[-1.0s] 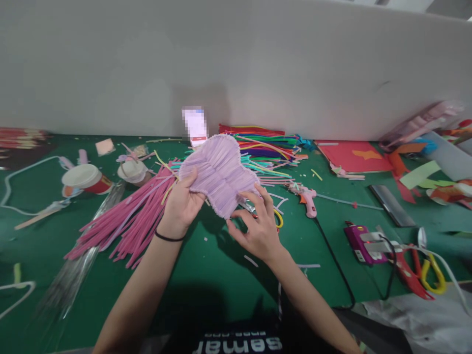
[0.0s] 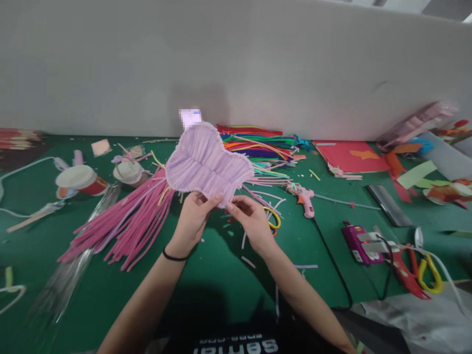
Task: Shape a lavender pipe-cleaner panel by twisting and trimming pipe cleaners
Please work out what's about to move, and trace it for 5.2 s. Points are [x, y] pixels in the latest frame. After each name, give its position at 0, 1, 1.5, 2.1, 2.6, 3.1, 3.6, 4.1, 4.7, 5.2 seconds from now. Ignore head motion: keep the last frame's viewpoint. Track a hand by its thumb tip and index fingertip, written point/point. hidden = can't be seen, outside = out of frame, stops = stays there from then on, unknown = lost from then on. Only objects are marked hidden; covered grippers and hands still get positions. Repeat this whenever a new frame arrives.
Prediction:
lavender pipe-cleaner panel: [207, 165] [203, 170] [201, 170] [200, 169] [196, 177] [194, 176] [193, 178] [212, 204] [217, 239] [220, 249]
left hand: [223, 197]/[217, 188] [222, 201]/[213, 200] [221, 201]/[213, 196] [219, 200]/[213, 195] [202, 190]/[193, 177] [200, 189]/[190, 175] [199, 190]/[191, 177] [173, 235]/[186, 213] [214, 202]/[213, 203] [216, 215]/[214, 220]
right hand: [228, 206]/[229, 204] [228, 207]/[229, 209] [226, 210]/[226, 212] [222, 213]/[223, 214] [225, 217]/[227, 215] [226, 212]/[224, 212] [230, 203]/[224, 201] [245, 176]/[236, 177] [226, 199]/[221, 199] [223, 213]/[222, 212]

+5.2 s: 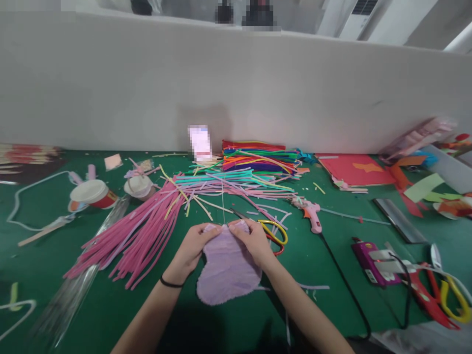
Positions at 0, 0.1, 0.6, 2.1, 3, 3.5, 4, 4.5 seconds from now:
lavender pipe-cleaner panel: [228, 265] [228, 266] [228, 264] [220, 198] [220, 205] [226, 206] stops
left hand: [224, 229]/[222, 235] [224, 230]/[222, 234] [221, 227]/[221, 226] [189, 224]/[194, 211] [216, 231]/[219, 236] [210, 227]/[213, 229] [217, 234]/[215, 228] [213, 236]/[211, 228]
right hand: [231, 227]/[229, 226] [231, 228]/[230, 226] [235, 223]/[232, 223] [235, 213]/[231, 204] [233, 218]/[231, 211] [227, 225]/[232, 210] [221, 224]/[232, 211] [220, 227]/[231, 212]

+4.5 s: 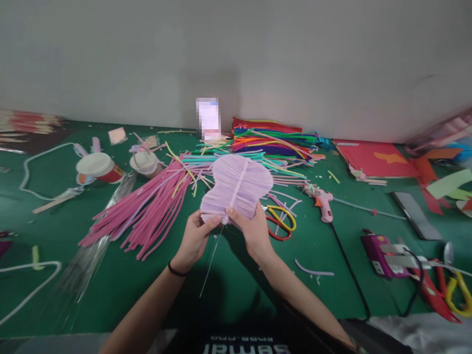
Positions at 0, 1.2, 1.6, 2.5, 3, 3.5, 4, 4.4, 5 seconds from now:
lavender pipe-cleaner panel: [237, 187] [243, 187] [243, 186] [231, 190] [234, 190] [225, 200] [225, 204] [228, 203] [230, 205]
left hand: [221, 218]/[219, 210] [214, 210]/[216, 214] [211, 209]/[214, 210] [215, 210]/[216, 202] [203, 201]/[210, 198] [219, 213]/[219, 207] [211, 206]/[214, 201] [198, 195]/[210, 193] [197, 199]/[198, 191]
right hand: [229, 210]/[240, 195] [234, 209]/[244, 198] [235, 209]/[244, 198] [232, 213]/[238, 200] [233, 213]/[239, 199] [243, 206]/[236, 217] [243, 207]/[236, 217] [244, 206]/[238, 203] [262, 201]/[256, 206]

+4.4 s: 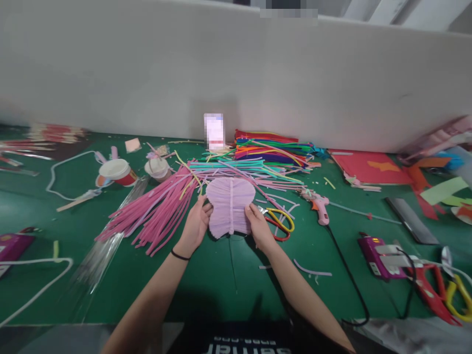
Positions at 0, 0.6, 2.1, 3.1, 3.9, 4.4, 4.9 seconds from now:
lavender pipe-cleaner panel: [231, 206] [243, 205] stops
single lavender pipe cleaner: hidden hidden [234, 224] [256, 218] [280, 194] [251, 182] [255, 183]
left hand: [205, 195]/[215, 194] [204, 199]/[204, 193] [232, 223]/[234, 225] [237, 230]/[235, 238] [251, 223]/[252, 220] [248, 226]/[248, 228] [242, 229]/[240, 233]
right hand: [246, 207]/[240, 204] [262, 202]/[256, 208] [244, 220]/[236, 215] [270, 221]/[262, 214] [257, 220]/[252, 225] [254, 225]/[251, 229] [254, 224]/[254, 228]

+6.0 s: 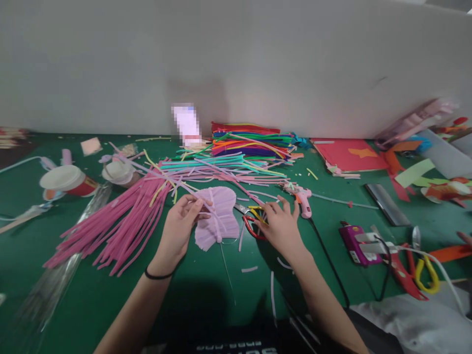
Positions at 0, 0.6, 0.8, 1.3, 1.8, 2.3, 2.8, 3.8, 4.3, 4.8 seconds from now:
single lavender pipe cleaner: [179, 183] [186, 138] [203, 159] [213, 166] [219, 166] [219, 174] [219, 174] [210, 165] [216, 174] [215, 173]
red and yellow handled scissors: [250, 214] [267, 204] [287, 212] [257, 217] [251, 218] [249, 211] [250, 211] [258, 210] stops
left hand: [206, 202]/[204, 204] [202, 173]/[196, 164] [205, 171]/[198, 154] [213, 177]/[215, 173] [219, 183]/[221, 178] [219, 185]/[221, 182] [221, 185]/[223, 182] [217, 183]/[207, 161] [221, 190]/[211, 166] [221, 189]/[210, 167]
right hand: [257, 219]/[260, 209] [274, 217]/[278, 213] [280, 224]/[282, 219] [243, 227]/[251, 212] [249, 223]/[256, 211] [257, 217]/[258, 208] [255, 217]/[260, 208] [267, 214]/[269, 207] stops

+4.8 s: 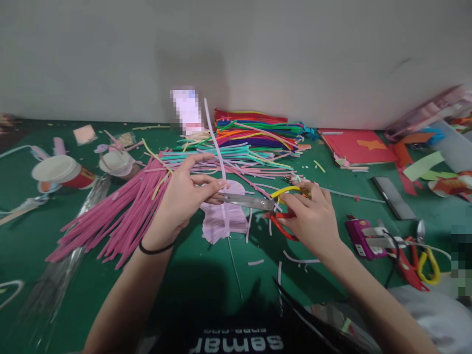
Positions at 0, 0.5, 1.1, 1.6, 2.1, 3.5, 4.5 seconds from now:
single lavender pipe cleaner: [222, 165] [223, 167] [222, 163] [216, 153] [211, 142] [213, 154] [213, 154]
left hand: [229, 183]/[216, 158] [230, 182]/[218, 160] [230, 182]/[218, 160] [223, 177]/[213, 156] [222, 177]/[212, 152] stops
right hand: [278, 209]/[279, 202] [278, 209]/[281, 202] [278, 208]/[282, 203] [276, 209]/[289, 199] [282, 205]/[285, 204] stops

